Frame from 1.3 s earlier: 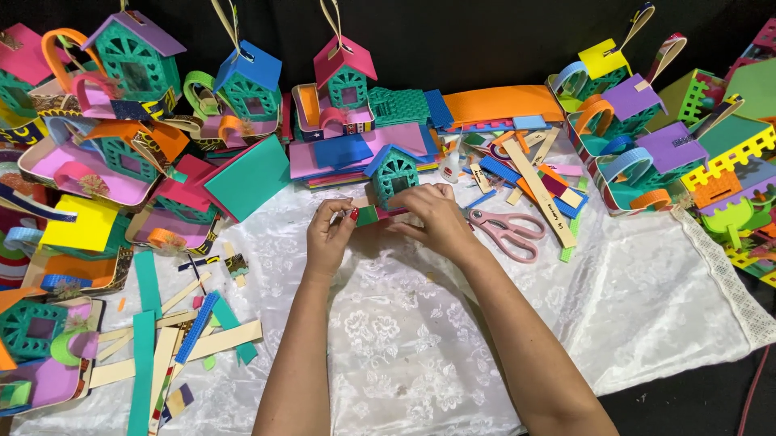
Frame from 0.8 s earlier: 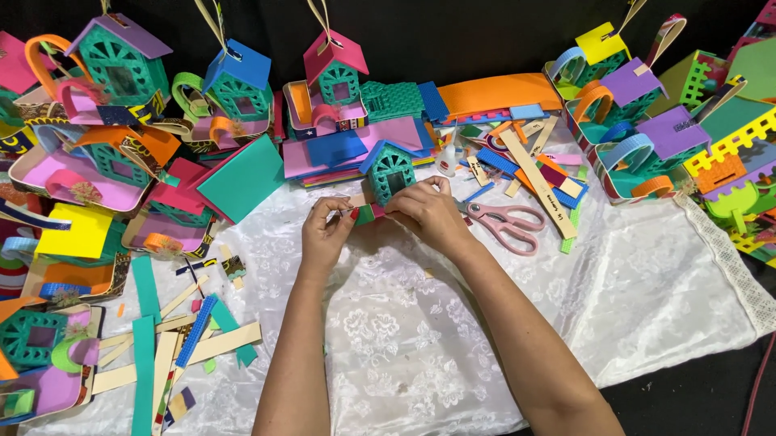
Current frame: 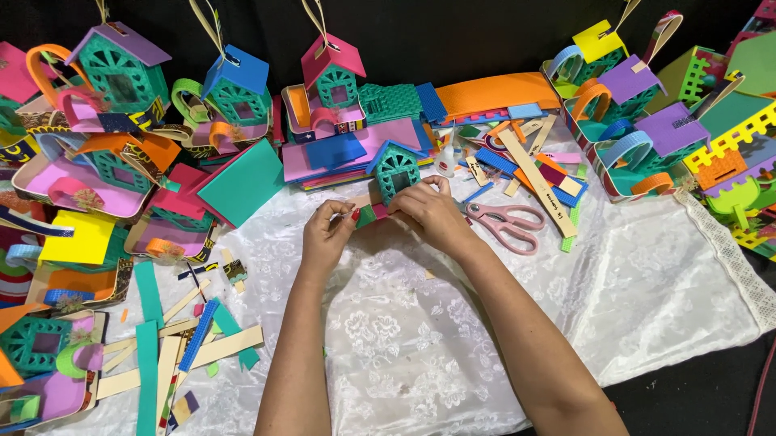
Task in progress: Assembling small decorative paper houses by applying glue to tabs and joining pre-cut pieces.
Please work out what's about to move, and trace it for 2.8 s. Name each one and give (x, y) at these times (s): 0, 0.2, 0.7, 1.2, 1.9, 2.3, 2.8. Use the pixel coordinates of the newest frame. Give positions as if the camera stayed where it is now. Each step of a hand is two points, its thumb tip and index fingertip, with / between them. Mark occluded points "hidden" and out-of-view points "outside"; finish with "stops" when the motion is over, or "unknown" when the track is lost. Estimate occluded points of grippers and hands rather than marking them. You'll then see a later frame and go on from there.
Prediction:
left hand: (355, 214)/(350, 217) (355, 214)/(350, 217) (354, 211)/(350, 213) (357, 208)/(353, 212) (359, 202)/(358, 200) stops
right hand: (391, 213)/(390, 212) (391, 211)/(394, 211) (389, 214)/(390, 208) (387, 212)/(388, 209) (388, 215)/(380, 203) (391, 213)/(381, 211) (398, 210)/(373, 210)

